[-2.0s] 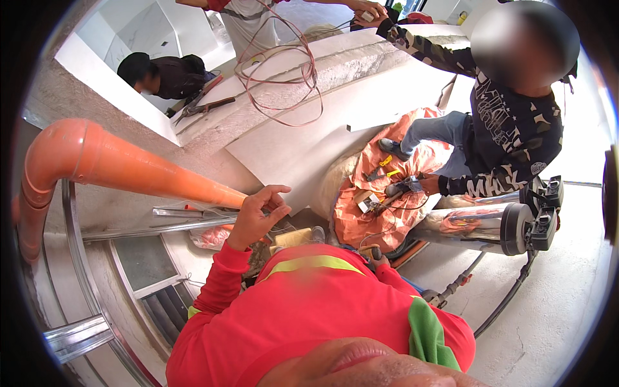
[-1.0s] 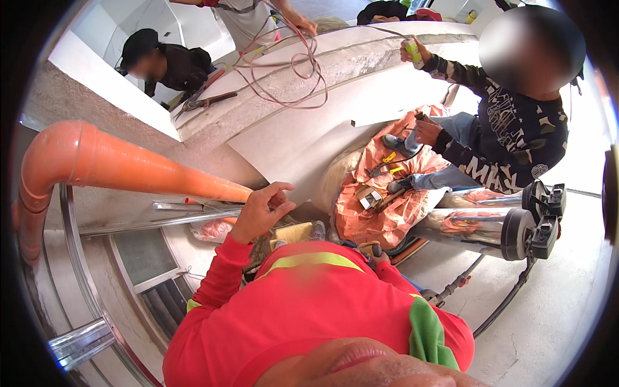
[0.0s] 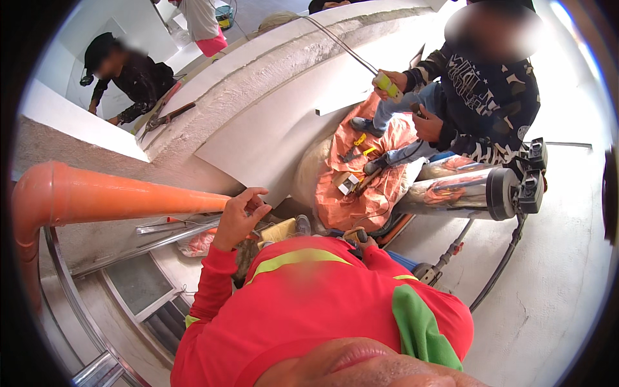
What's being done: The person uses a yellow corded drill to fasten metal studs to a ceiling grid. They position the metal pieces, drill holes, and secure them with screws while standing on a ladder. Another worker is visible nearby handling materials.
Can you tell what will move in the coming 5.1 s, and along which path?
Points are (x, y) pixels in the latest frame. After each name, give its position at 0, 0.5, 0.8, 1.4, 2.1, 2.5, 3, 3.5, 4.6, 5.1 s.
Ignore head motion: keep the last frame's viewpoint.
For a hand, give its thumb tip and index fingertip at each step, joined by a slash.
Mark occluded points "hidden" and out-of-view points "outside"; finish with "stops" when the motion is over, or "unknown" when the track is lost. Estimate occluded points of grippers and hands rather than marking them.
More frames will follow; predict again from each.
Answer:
yellow corded drill: (356, 235) (356, 240) (355, 237) (354, 235) (332, 204) (331, 204) (339, 207) (321, 211) (289, 225) (294, 226)
left hand: (268, 208)/(265, 193) (277, 205)/(275, 191) (274, 207)/(272, 192) (270, 210)/(268, 196) (267, 221)/(263, 207) (266, 221)/(262, 207) (272, 220)/(268, 206) (269, 228)/(265, 215) (251, 257)/(247, 245) (259, 259)/(253, 248)
right hand: (352, 242)/(365, 239) (351, 245)/(363, 243) (350, 244)/(363, 242) (349, 243)/(361, 239) (332, 216)/(341, 198) (332, 216)/(340, 202) (341, 219)/(347, 202) (322, 225)/(328, 206) (299, 242)/(301, 218) (300, 242)/(304, 218)

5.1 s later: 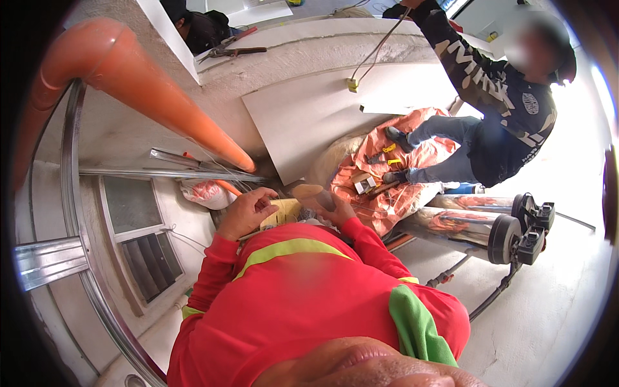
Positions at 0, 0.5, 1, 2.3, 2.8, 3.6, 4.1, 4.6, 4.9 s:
yellow corded drill: (314, 195) (317, 189) (316, 189) (322, 187) (322, 189) (313, 193) (309, 159) (302, 159) (302, 162)
left hand: (277, 209)/(274, 197) (278, 208)/(274, 198) (280, 206)/(276, 195) (285, 204)/(280, 195) (285, 208)/(281, 198) (266, 221)/(262, 212) (266, 210)/(271, 207) (285, 174)/(282, 157) (283, 181)/(280, 162)
right hand: (315, 212)/(325, 193) (320, 205)/(328, 186) (321, 205)/(330, 186) (326, 204)/(335, 185) (325, 206)/(334, 187) (316, 210)/(322, 192) (321, 177)/(320, 164) (334, 174)/(307, 179) (332, 176)/(307, 181)

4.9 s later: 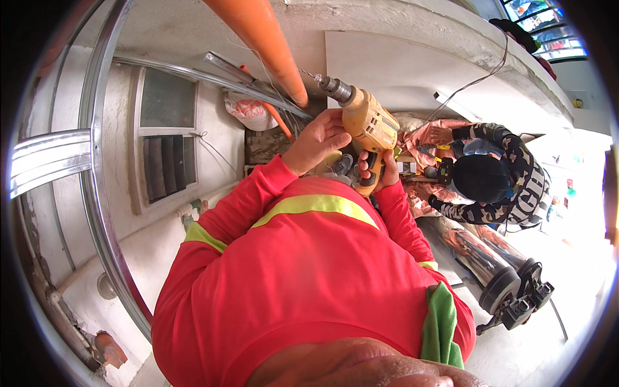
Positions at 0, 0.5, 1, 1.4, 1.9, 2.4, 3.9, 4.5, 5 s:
yellow corded drill: (368, 122) (356, 119) (373, 94) (328, 48) (240, 48) (226, 58) (243, 76) (241, 71) (256, 71)
left hand: (348, 135)/(350, 113) (332, 132)/(334, 112) (327, 130)/(329, 101) (207, 183)/(229, 194) (214, 266)/(215, 277) (210, 278)/(217, 301) (253, 120)/(217, 161) (263, 95)/(234, 108) (221, 168)/(223, 161)
right hand: (393, 150)/(365, 143) (379, 148)/(353, 136) (393, 129)/(365, 124) (363, 87)/(315, 68) (290, 66)/(219, 71) (285, 76)/(203, 85) (297, 104)/(257, 107) (264, 115)/(247, 102) (291, 105)/(271, 98)

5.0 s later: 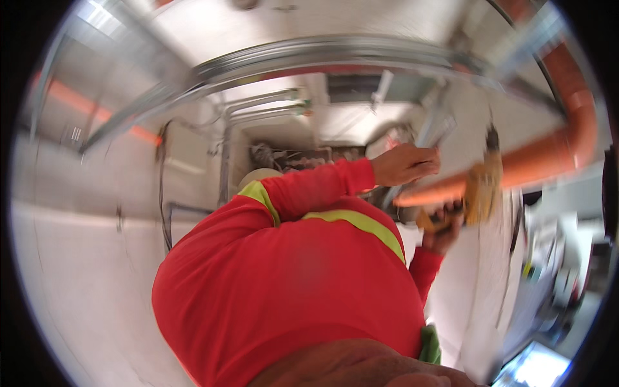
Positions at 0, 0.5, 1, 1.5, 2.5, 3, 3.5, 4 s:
yellow corded drill: (481, 192) (490, 204) (415, 185) (382, 206) (325, 213) (309, 221) (322, 224) (304, 224)
left hand: (427, 169)/(426, 168) (152, 97)/(161, 53) (149, 100)/(153, 65) (147, 97)/(157, 58) (128, 72)/(138, 38) (86, 42)/(119, 2) unknown
right hand: (459, 219)/(458, 201) (483, 249)/(468, 217) (388, 262)/(412, 203) (337, 276)/(396, 234) (297, 265)/(353, 236) (311, 252)/(340, 241) (325, 253)/(348, 244) (315, 251)/(339, 237)

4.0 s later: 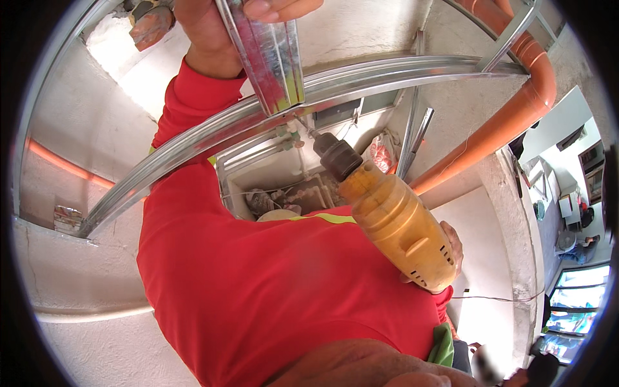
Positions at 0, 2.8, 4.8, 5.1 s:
yellow corded drill: (399, 228) (466, 71) (449, 123) (454, 116)
right hand: (415, 247)/(437, 223) (492, 107)/(446, 74) (473, 156)/(434, 121) (474, 138)/(438, 107)

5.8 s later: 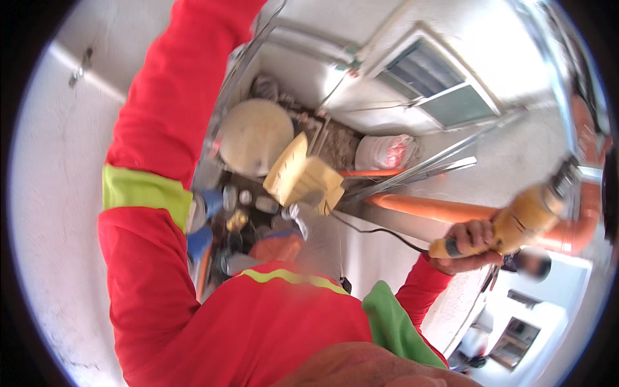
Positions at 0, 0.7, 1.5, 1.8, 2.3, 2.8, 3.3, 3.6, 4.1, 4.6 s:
yellow corded drill: (522, 219) (471, 189) (458, 203) (457, 199) (470, 208) (557, 223) hidden hidden hidden hidden
right hand: (501, 262)/(499, 223) (457, 251)/(445, 207) (435, 259)/(433, 218) (435, 252)/(433, 214) (443, 263)/(443, 222) (518, 270)/(529, 234) unknown

